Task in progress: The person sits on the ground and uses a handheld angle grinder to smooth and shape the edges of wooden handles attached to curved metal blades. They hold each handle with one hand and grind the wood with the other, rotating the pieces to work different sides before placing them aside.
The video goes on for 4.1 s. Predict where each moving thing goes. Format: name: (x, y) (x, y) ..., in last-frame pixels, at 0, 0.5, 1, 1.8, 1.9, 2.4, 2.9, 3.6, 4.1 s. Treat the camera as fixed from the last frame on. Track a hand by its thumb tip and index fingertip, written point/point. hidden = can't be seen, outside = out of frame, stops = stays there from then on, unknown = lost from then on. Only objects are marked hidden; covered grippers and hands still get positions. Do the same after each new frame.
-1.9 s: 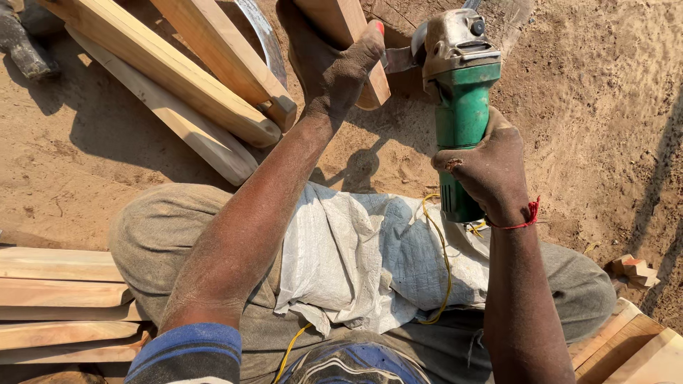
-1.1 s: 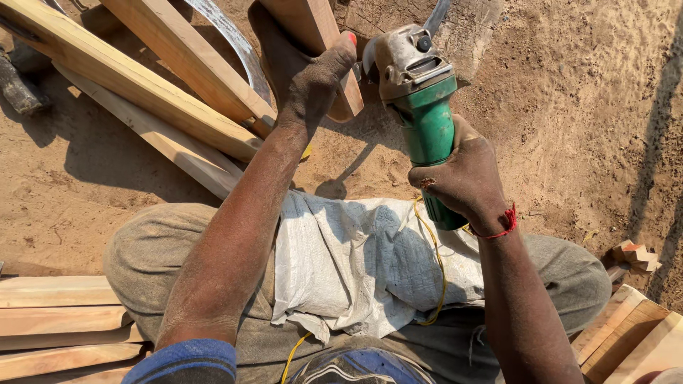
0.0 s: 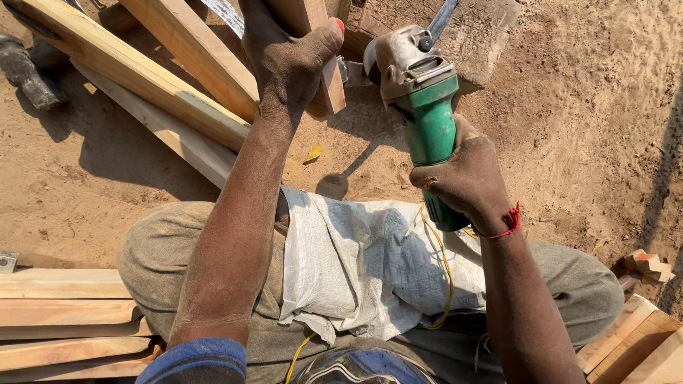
green angle grinder: (427, 119) (472, 86) (447, 98) (478, 33) (494, 16) (573, 133) (621, 128) (605, 120) (553, 88)
curved blade with wooden handle: (301, 13) (299, 12) outside outside outside (310, 65) (345, 134) (297, 220) (330, 214)
left hand: (337, 29)/outside (335, 30)/outside (330, 33)/outside (333, 45)/outside (332, 46)/outside (276, 39)/(246, 3) (354, 110)/(350, 107) (337, 235)/(276, 165) (350, 238)/(327, 173)
right hand: (419, 173)/(434, 132) (455, 138)/(477, 99) (438, 146)/(457, 100) (476, 94)/(496, 58) (485, 77)/(506, 44) (525, 177)/(543, 156) (561, 159)/(582, 139) (557, 153)/(574, 129) (512, 126)/(538, 104)

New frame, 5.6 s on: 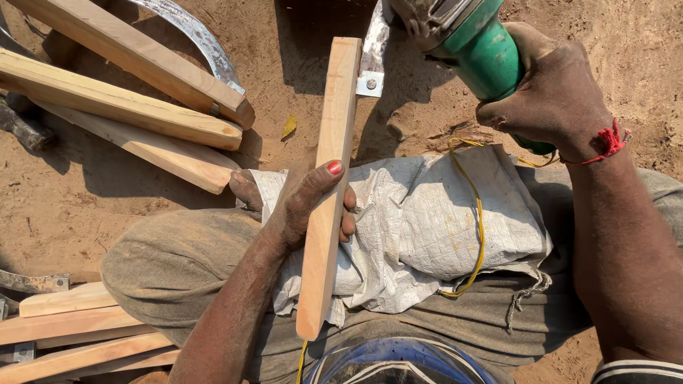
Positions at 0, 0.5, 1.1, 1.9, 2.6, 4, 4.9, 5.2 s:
green angle grinder: (480, 51) (470, 79) (472, 76) (465, 40) (446, 46) outside (497, 19) outside
curved blade with wooden handle: (330, 176) (325, 174) (348, 191) (364, 218) (374, 225) (173, 42) (208, 31) (216, 43)
left hand: (334, 165)/(349, 195) (328, 164)/(339, 166) (345, 175)/(363, 184) (357, 202)/(390, 232) (364, 203)/(399, 230) (159, 13)/(185, 20) (199, 4)/(209, 5) (202, 12)/(227, 24)
right hand: (486, 108)/(489, 37) (484, 128)/(478, 55) (482, 125)/(477, 52) (470, 106)/(476, 36) (457, 101)/(464, 39) (500, 63)/(528, 5) (483, 82)/(503, 36) (505, 24)/outside

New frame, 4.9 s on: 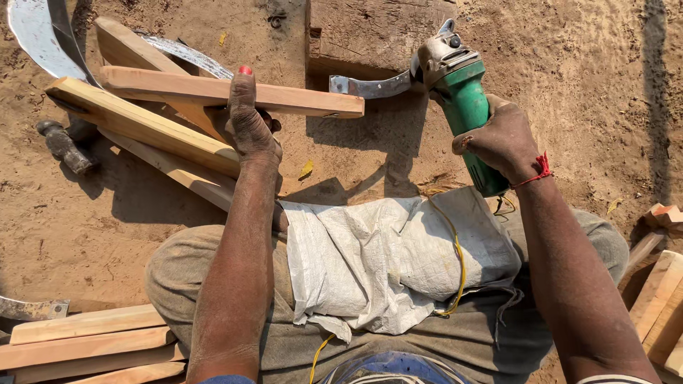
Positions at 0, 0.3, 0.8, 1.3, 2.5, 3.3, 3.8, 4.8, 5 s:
green angle grinder: (463, 103) (481, 57) (468, 96) (440, 88) (437, 70) (436, 58) (462, 54) (463, 96) (455, 85)
curved blade with wooden handle: (243, 94) (249, 103) (292, 100) (297, 96) (296, 95) (296, 97) (294, 98) (285, 104) (281, 111)
left hand: (244, 74)/(244, 76) (247, 80)/(258, 91) (288, 83)/(303, 91) (296, 77)/(311, 86) (296, 76)/(306, 85) (299, 79)/(307, 88) (333, 89)/(335, 102) (328, 94)/(331, 106) (326, 98)/(321, 100)
right hand: (456, 145)/(468, 115) (468, 107)/(485, 79) (462, 134)/(477, 99) (437, 132)/(453, 96) (435, 123)/(449, 85) (433, 114)/(446, 79) (454, 109)/(473, 75) (458, 134)/(476, 99) (446, 131)/(464, 95)

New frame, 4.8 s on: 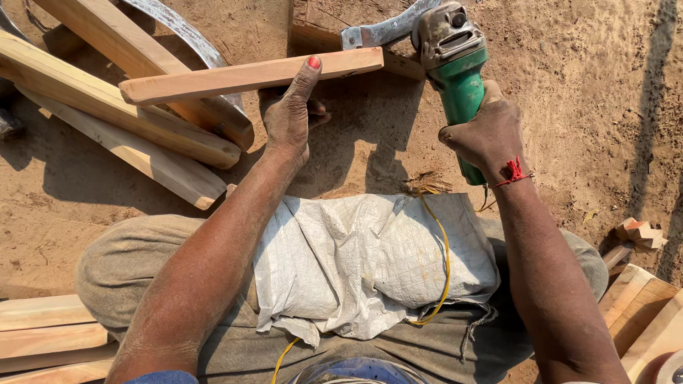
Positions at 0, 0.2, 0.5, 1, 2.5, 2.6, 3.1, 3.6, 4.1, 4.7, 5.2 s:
green angle grinder: (460, 87) (453, 75) (442, 88) (422, 137) (473, 73) (467, 71) (459, 106) (464, 100) (450, 105) (442, 94) (444, 93)
curved blade with wooden handle: (263, 75) (257, 82) (249, 84) (184, 37) (174, 36) (172, 31) (176, 32) (200, 33) (236, 36) (249, 44) (234, 32)
left hand: (313, 69)/(315, 82) (309, 73)/(304, 74) (301, 71)/(299, 69) (203, 35)/(177, 30) (204, 45)/(153, 21) (203, 40)/(170, 25) (199, 28)/(204, 33) (212, 27)/(198, 39) (223, 12)/(208, 28) (233, 6)/(222, 21) (247, 23)/(194, 8)
right hand: (449, 129)/(473, 93) (437, 124)/(461, 87) (432, 138)/(449, 97) (425, 187)/(430, 132) (457, 120)/(476, 79) (454, 124)/(474, 82) (455, 147)/(471, 98) (450, 155)/(469, 108) (442, 155)/(461, 109) (441, 154)/(459, 108) (430, 150)/(447, 112)

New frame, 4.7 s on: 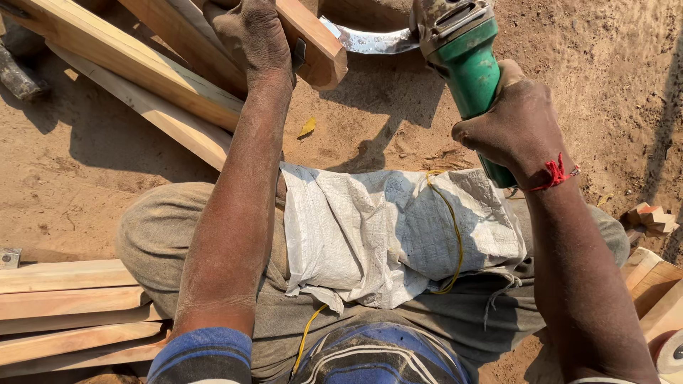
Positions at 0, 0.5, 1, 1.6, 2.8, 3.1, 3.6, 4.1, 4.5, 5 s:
green angle grinder: (470, 70) (471, 69) (428, 90) (483, 22) (471, 29) (476, 40) (478, 66) (462, 80) (435, 90) (435, 84)
curved blade with wooden handle: (272, 13) outside outside outside outside outside outside outside outside outside
left hand: outside outside outside outside outside/(235, 13) outside/(235, 4) outside outside (269, 2)/outside outside
right hand: (466, 132)/(485, 85) (453, 128)/(472, 90) (426, 142)/(443, 97) (471, 79)/(500, 57) (470, 86)/(490, 49) (474, 97)/(494, 51) (461, 121)/(483, 75) (446, 135)/(465, 96) (420, 144)/(441, 106) (423, 136)/(443, 97)

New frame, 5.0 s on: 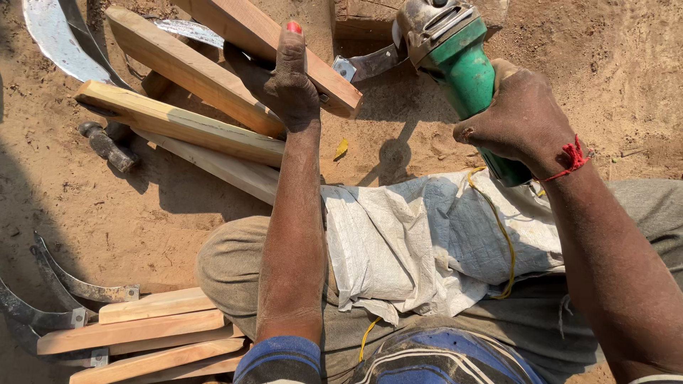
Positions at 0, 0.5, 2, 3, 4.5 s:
green angle grinder: (466, 77) hidden (479, 42) (542, 65) outside
curved blade with wooden handle: (263, 38) (242, 33) (232, 25) (512, 187) (434, 35)
left hand: (288, 37)/(232, 29) (283, 42)/(233, 29) (281, 43)/(240, 31) (490, 177)/(504, 158) (454, 95)/(381, 20)

